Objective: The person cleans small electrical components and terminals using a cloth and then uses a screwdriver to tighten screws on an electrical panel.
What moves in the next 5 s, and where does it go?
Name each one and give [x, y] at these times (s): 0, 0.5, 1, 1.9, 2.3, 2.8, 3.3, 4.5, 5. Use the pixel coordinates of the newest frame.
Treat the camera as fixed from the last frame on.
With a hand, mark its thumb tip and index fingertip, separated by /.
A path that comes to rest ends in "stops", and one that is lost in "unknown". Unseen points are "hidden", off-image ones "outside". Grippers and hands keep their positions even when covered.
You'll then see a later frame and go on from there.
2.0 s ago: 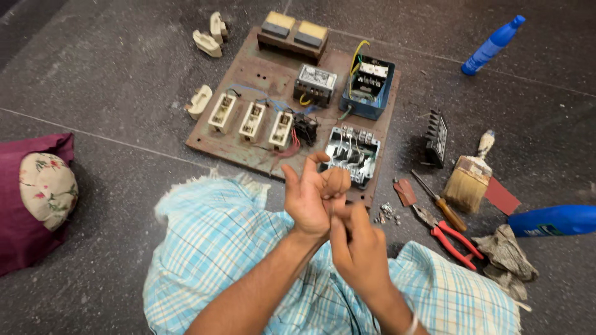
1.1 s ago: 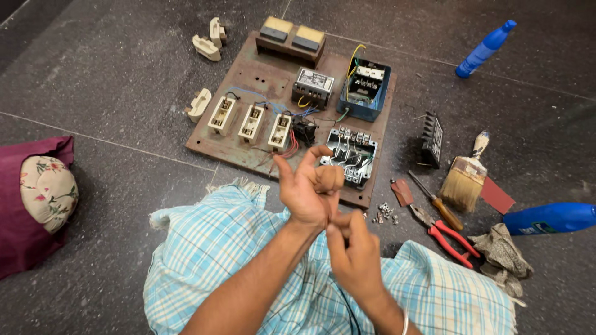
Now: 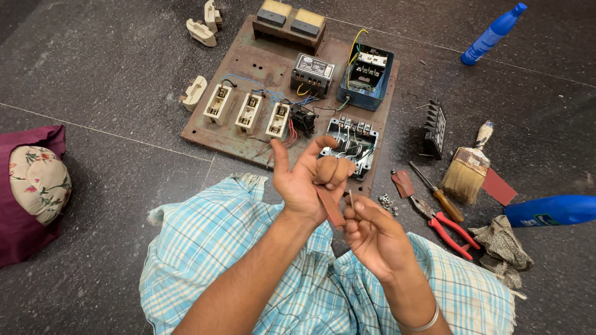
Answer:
red-brown sandpaper strip: [330, 206] [334, 211] [334, 212] [336, 216] [345, 217] [342, 216] [330, 215] hidden [329, 215]
small metal contact strip: [351, 198] [364, 203] [372, 205] [380, 205] [378, 205] [356, 206] [333, 207] hidden [331, 200]
left hand: [268, 141]/[334, 146] [275, 141]/[340, 151] [276, 143]/[342, 152] [279, 146]/[345, 155] [299, 154]/[353, 161] [297, 150]/[351, 158] [285, 151]/[341, 149] [280, 158]/[337, 144] [278, 151]/[340, 142]
right hand: [362, 204]/[351, 201] [371, 206]/[362, 203] [379, 206]/[366, 203] [384, 209]/[381, 201] [383, 199]/[381, 201] [377, 199]/[368, 189] [339, 214]/[339, 204] [334, 208]/[334, 199] [337, 205]/[335, 200]

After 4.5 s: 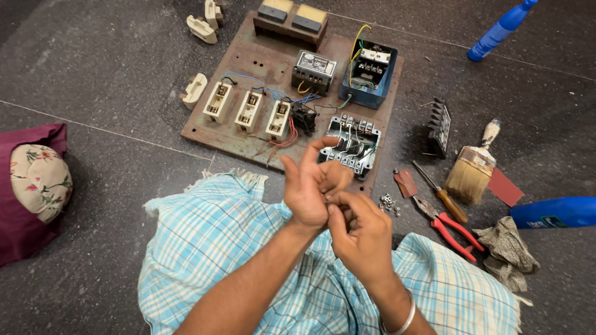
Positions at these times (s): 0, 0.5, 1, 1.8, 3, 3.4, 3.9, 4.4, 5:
red-brown sandpaper strip: hidden [328, 217] [331, 222] [336, 235] [332, 207] [340, 217] [335, 214] [314, 201] [333, 211]
small metal contact strip: hidden [331, 201] [331, 213] [333, 215] [334, 217] [341, 204] [334, 222] [366, 209] [338, 212]
left hand: [278, 158]/[337, 144] [276, 152]/[340, 142] [284, 166]/[336, 144] [290, 164]/[339, 149] [292, 157]/[314, 124] [308, 162]/[326, 132] [296, 156]/[320, 129] [288, 130]/[334, 142] [317, 149]/[359, 164]
right hand: [333, 210]/[333, 201] [336, 206]/[335, 201] [335, 213]/[333, 208] [336, 218]/[337, 220] [333, 219]/[335, 219] [343, 209]/[344, 211] [335, 221]/[338, 223] [376, 210]/[365, 208] [341, 214]/[342, 212]

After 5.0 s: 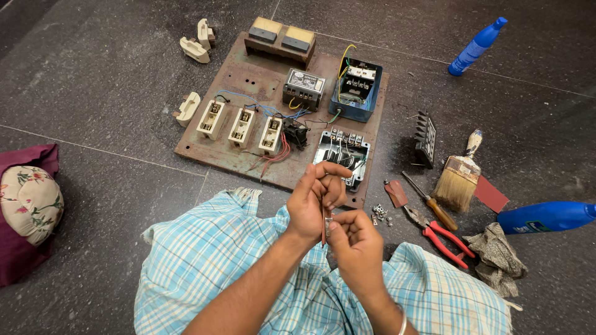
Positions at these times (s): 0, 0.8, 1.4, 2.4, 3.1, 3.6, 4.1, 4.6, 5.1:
red-brown sandpaper strip: [324, 221] hidden hidden [321, 219] [312, 220] [310, 210] hidden hidden hidden
small metal contact strip: [329, 222] [326, 214] [324, 211] [322, 228] [364, 223] [349, 224] [352, 216] [414, 201] [403, 209]
left hand: [307, 163]/[347, 175] [291, 179]/[343, 178] [283, 172]/[329, 170] [275, 170]/[321, 166] [269, 152]/[327, 161] [273, 155]/[310, 163] [312, 167]/[322, 181] [371, 196]/[358, 200] [402, 212]/[401, 216]
right hand: [332, 224]/[333, 222] [331, 216]/[332, 216] [328, 215]/[330, 215] [324, 232]/[328, 236] [371, 223]/[358, 219] [352, 223]/[355, 221] [357, 215]/[355, 218] [419, 202]/[418, 206] [407, 202]/[406, 207]

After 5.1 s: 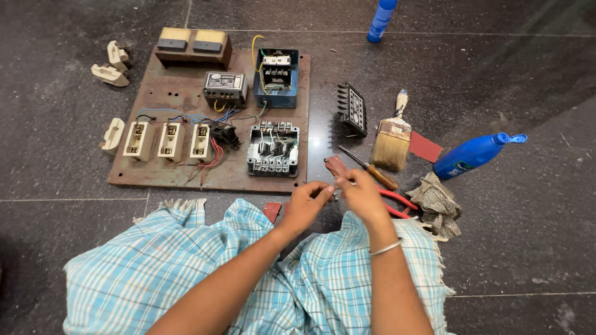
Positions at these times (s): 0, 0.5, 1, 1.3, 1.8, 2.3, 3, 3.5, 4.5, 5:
small metal contact strip: [335, 187] [304, 182] [298, 197] [294, 204] [288, 215] hidden hidden hidden hidden [244, 169]
dirty grey cloth rag: [436, 205] [424, 199] [440, 177] [304, 202] [320, 207] [311, 213] [301, 219] [300, 218] [308, 212] [406, 177]
left hand: [331, 190]/[333, 194] [305, 190]/[304, 198] [298, 201]/[299, 206] [288, 207]/[287, 207] [296, 219]/[288, 211] [296, 211]/[292, 207] [297, 200]/[298, 201] [295, 194]/[289, 204] [299, 201]/[302, 211] [237, 163]/[240, 174]
right hand: [339, 179]/[340, 183] [415, 173]/[429, 171] [450, 176]/[456, 176] [310, 201]/[308, 182] [325, 188]/[314, 191] [320, 194]/[313, 201] [308, 208]/[300, 212] [309, 206]/[302, 211] [309, 205]/[304, 204] [430, 175]/[414, 159]

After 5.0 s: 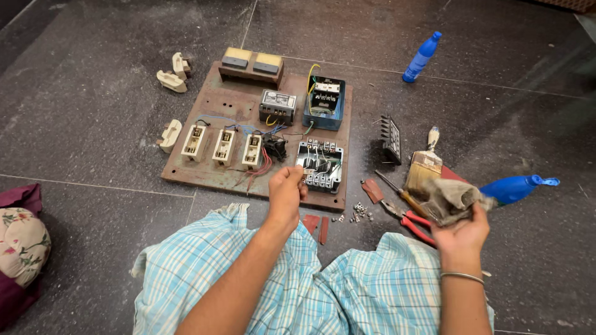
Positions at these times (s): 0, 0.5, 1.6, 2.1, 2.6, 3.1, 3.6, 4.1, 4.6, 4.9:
small metal contact strip: [304, 175] [314, 174] [336, 211] [317, 192] [313, 186] stops
dirty grey cloth rag: [451, 201] [449, 222] stops
left hand: [299, 168]/[301, 179] [318, 175]/[318, 185] [301, 173]/[295, 161] [308, 179]/[312, 171] [309, 176]/[311, 177] [308, 177]/[317, 176] [306, 178]/[316, 176] [305, 178]/[315, 177] [305, 176]/[314, 175] [305, 176]/[313, 172]
right hand: [476, 200]/[459, 186] [343, 223]/[341, 222] [335, 216]/[336, 224] [320, 198]/[314, 202] [316, 192]/[309, 197] [314, 190]/[307, 193] [315, 190]/[308, 195] [313, 192]/[309, 188] [305, 195]/[309, 187] [338, 193]/[334, 189]

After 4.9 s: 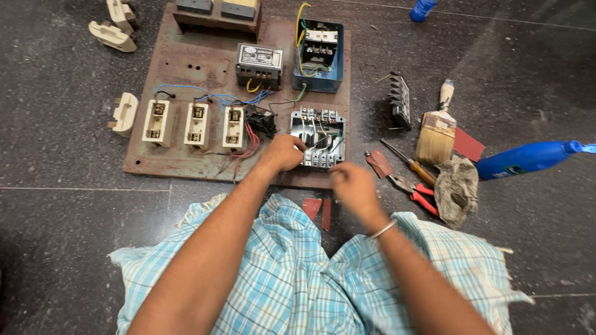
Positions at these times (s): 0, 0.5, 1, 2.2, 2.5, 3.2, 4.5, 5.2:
small metal screw: hidden hidden hidden [367, 203] [368, 200] [374, 190] [343, 179] hidden
left hand: [298, 154]/[306, 148] [334, 173]/[330, 159] [336, 242]/[343, 231] [369, 207]/[365, 201] [369, 207]/[367, 201] [335, 237]/[334, 234] [338, 181]/[340, 181] [330, 173]/[332, 173]
right hand: [338, 173]/[333, 169] [384, 204]/[386, 197] [376, 199]/[378, 196] [372, 201]/[367, 198] [377, 198]/[372, 193] [383, 193]/[385, 177] [345, 223]/[345, 215] [330, 222]/[339, 217]

